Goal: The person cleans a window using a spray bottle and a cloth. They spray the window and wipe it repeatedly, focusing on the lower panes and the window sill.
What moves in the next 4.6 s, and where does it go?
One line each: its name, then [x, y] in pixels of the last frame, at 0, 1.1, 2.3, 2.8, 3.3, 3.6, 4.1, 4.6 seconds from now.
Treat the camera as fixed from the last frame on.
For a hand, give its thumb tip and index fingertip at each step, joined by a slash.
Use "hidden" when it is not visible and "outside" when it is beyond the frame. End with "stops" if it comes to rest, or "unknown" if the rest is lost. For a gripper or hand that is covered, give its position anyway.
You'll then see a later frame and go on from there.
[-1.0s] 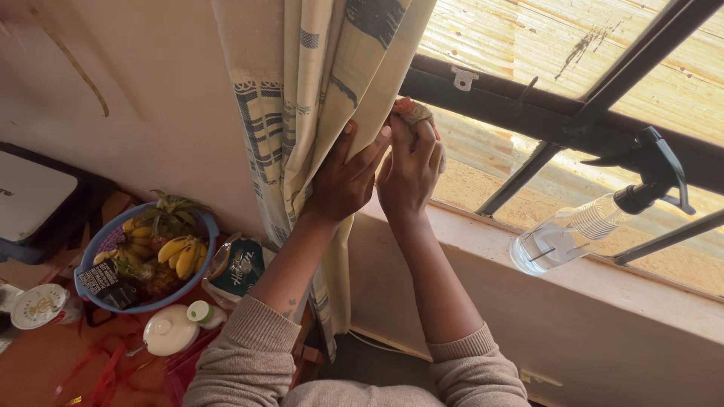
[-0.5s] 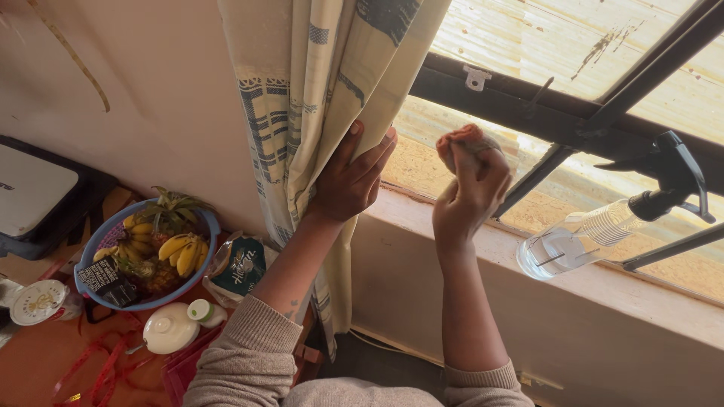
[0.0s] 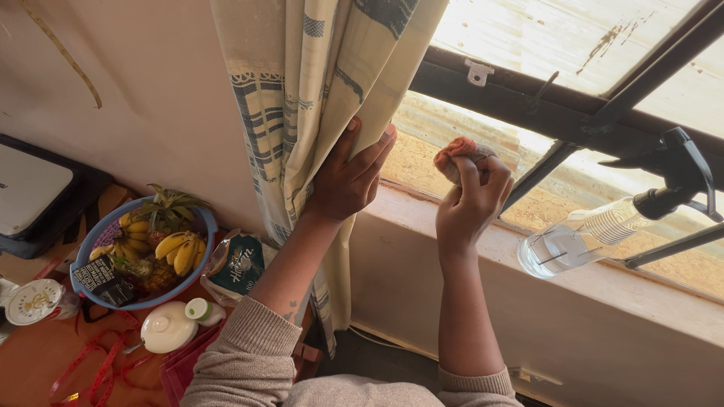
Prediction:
orange and grey cloth: [464, 158] [487, 169] [433, 160] [421, 156] [509, 160] [500, 154] [431, 164] [408, 165]
right hand: [463, 175]/[453, 158] [472, 178]/[480, 160] [438, 184]/[426, 153] [424, 182]/[416, 149] [496, 173]/[519, 140] [487, 169]/[506, 138] [439, 186]/[430, 156] [420, 187]/[401, 161]

